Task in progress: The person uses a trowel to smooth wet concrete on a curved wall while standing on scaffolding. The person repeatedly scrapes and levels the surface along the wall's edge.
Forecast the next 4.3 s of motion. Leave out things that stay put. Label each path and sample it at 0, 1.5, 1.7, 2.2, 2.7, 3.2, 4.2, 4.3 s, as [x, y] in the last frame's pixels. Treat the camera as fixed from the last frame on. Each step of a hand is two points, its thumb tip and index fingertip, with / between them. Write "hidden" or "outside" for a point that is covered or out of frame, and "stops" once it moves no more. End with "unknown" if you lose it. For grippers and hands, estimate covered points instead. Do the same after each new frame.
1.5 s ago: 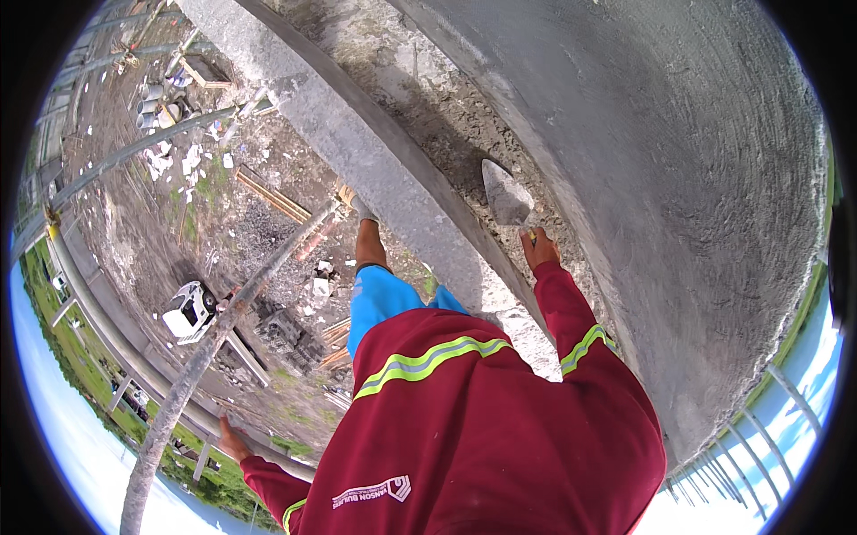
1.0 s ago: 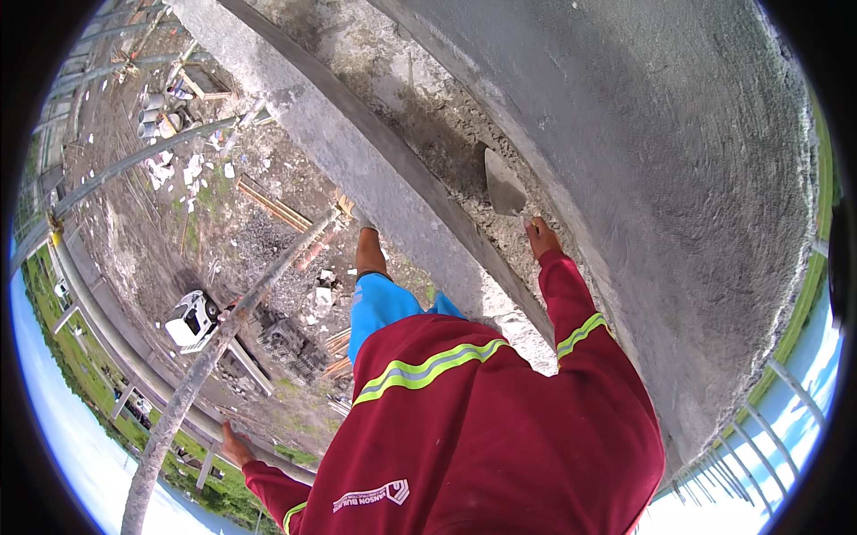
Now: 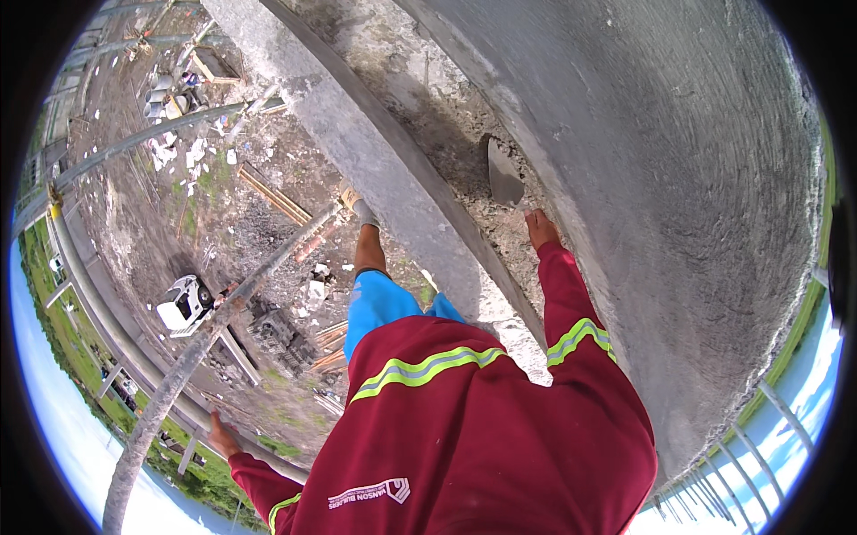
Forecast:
pointed steel trowel with black and yellow handle: [506, 179] [509, 157] [500, 132] [243, 221] [433, 108] [504, 150] [252, 168] [234, 189]
right hand: [523, 211]/[530, 216] [521, 192]/[533, 192] [518, 180]/[531, 174] [275, 221]/[296, 225] [465, 159]/[473, 160] [520, 178]/[533, 174] [314, 184]/[322, 198] [283, 199]/[292, 222]

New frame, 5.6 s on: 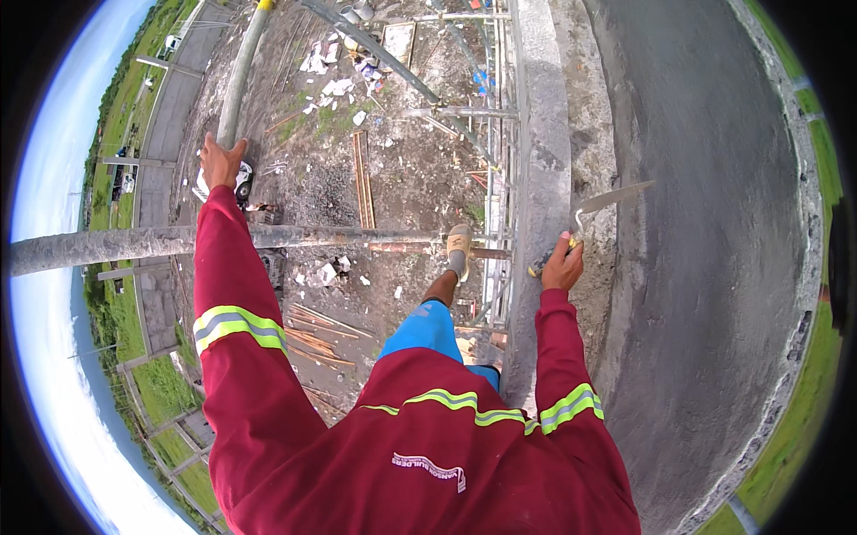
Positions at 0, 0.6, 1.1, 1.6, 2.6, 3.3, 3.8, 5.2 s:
pointed steel trowel with black and yellow handle: [599, 203] [593, 216] [575, 243] [615, 221] [611, 198] [606, 183] [608, 200] [584, 252]
left hand: [243, 140]/[207, 132] [241, 131]/[234, 138] [243, 127]/[235, 140] [231, 137]/[226, 144] [225, 131]/[215, 147] stops
right hand: [567, 234]/[571, 238] [565, 247]/[575, 240] [559, 253]/[571, 254] [597, 257]/[604, 265] [596, 214]/[595, 228] [599, 209]/[592, 225] [592, 220]/[578, 236] [568, 271]/[553, 287]

